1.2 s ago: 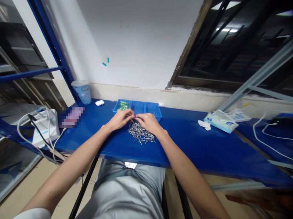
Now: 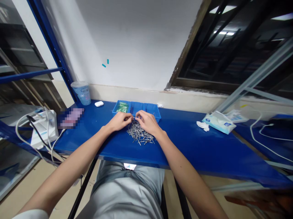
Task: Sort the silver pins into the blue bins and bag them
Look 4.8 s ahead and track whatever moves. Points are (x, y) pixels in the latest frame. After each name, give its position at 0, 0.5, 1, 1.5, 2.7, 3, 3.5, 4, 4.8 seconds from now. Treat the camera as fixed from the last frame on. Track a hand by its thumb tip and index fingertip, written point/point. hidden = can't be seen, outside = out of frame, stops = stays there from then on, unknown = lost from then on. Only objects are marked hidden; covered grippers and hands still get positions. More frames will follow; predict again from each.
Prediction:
silver pin: (134, 117) (133, 118) (134, 118) (134, 118) (153, 105) (145, 108) hidden hidden hidden
right hand: (135, 118)/(135, 118) (135, 119)/(136, 120) (135, 120)/(134, 120) (135, 119)/(135, 119) (155, 107)/(151, 105) (146, 109)/(144, 106) (136, 120)/(134, 121) (136, 122)/(136, 124) (137, 117)/(135, 117)

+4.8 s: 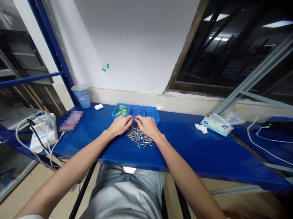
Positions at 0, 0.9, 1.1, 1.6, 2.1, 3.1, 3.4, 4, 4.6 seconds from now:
silver pin: (134, 119) (134, 121) (134, 120) (134, 120) (134, 121) (144, 108) hidden hidden hidden
right hand: (136, 120)/(135, 120) (135, 121)/(134, 123) (135, 122)/(135, 125) (135, 122)/(134, 123) (135, 122)/(134, 122) (146, 109)/(146, 104) (139, 116)/(137, 117) (135, 123)/(134, 122) (136, 120)/(135, 122)

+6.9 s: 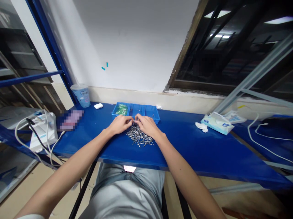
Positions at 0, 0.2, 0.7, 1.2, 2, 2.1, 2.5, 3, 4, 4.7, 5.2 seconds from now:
silver pin: (134, 120) (134, 120) (134, 120) (134, 120) (155, 104) (151, 101) (142, 112) hidden hidden hidden hidden
right hand: (135, 121)/(135, 121) (135, 121)/(135, 121) (135, 121)/(135, 121) (135, 122)/(135, 121) (155, 106)/(151, 103) (151, 105)/(148, 102) (143, 112)/(141, 113) (136, 118)/(135, 118) (135, 120)/(135, 120) stops

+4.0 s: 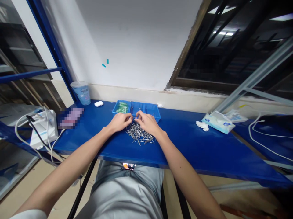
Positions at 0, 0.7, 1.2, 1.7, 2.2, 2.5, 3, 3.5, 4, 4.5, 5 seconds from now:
silver pin: (134, 117) (135, 118) (135, 118) (134, 118) (134, 118) (134, 118) (134, 118) (136, 114) (155, 104) (138, 109) (138, 109)
left hand: (132, 118)/(132, 121) (133, 119)/(132, 123) (133, 120)/(132, 123) (133, 119)/(132, 123) (133, 119)/(133, 123) (133, 120)/(133, 123) (133, 120)/(133, 123) (133, 117)/(133, 118) (131, 122)/(131, 122) (132, 124)/(130, 124) (133, 120)/(133, 120)
right hand: (136, 118)/(136, 118) (136, 117)/(137, 120) (136, 118)/(136, 119) (136, 119)/(135, 119) (135, 119)/(135, 119) (136, 119)/(136, 120) (136, 119)/(136, 121) (140, 113)/(138, 115) (155, 105)/(153, 103) (137, 114)/(137, 116) (134, 118)/(135, 120)

